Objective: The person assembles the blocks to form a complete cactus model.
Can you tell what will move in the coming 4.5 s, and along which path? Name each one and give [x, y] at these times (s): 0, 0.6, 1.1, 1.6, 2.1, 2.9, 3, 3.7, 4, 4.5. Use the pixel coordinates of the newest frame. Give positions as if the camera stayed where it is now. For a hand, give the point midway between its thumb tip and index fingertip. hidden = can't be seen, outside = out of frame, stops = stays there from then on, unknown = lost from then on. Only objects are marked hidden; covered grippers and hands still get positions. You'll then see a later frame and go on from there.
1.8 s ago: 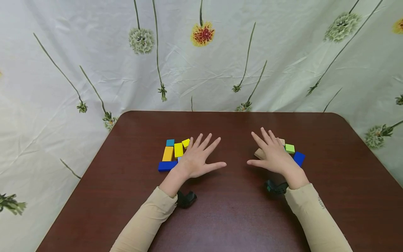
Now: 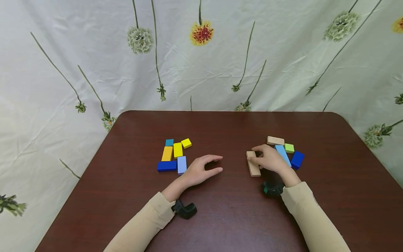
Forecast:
long natural wooden block: [253, 164] [241, 166] [231, 169] [225, 173] [224, 175] [223, 178] stops
left hand: [214, 163] [214, 164] [214, 165] [215, 173] [214, 177] [212, 180] [212, 180] unknown
right hand: [242, 153] [232, 158] [222, 162] [217, 169] [215, 177] [216, 182] [217, 182] [217, 186] [217, 186] unknown

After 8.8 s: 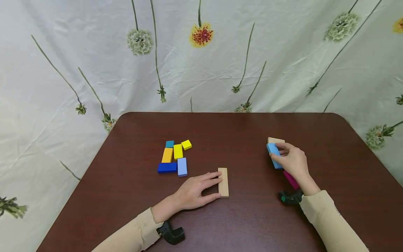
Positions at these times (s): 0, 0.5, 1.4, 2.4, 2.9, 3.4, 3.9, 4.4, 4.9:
long light blue block: [275, 155] [261, 153] [237, 153] [230, 158] [229, 158] [225, 159] stops
right hand: [266, 149] [252, 146] [228, 147] [225, 158] [222, 159] [218, 163] [218, 167] [218, 174] [218, 177]

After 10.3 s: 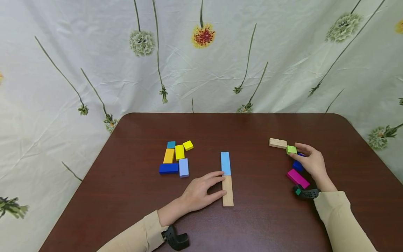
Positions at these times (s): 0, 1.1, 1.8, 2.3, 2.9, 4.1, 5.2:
small lime green cube: [292, 150] [284, 139] [258, 133] [240, 132] [230, 142] [225, 147] [225, 148]
right hand: [285, 148] [279, 138] [253, 133] [234, 132] [223, 141] [219, 145] [219, 145]

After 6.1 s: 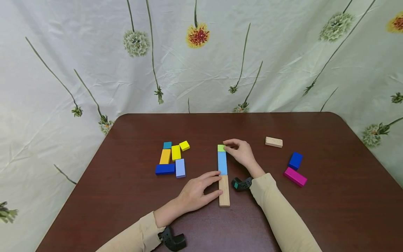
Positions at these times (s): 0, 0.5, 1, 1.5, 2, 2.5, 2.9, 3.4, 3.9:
short natural wooden block: [274, 141] [274, 141] [274, 141] [274, 141] [273, 142] [270, 142] [269, 142] [264, 142] [247, 147]
right hand: [216, 145] [224, 141] [243, 135] [261, 132] [268, 135] [267, 138] [266, 141] [260, 142] [243, 147]

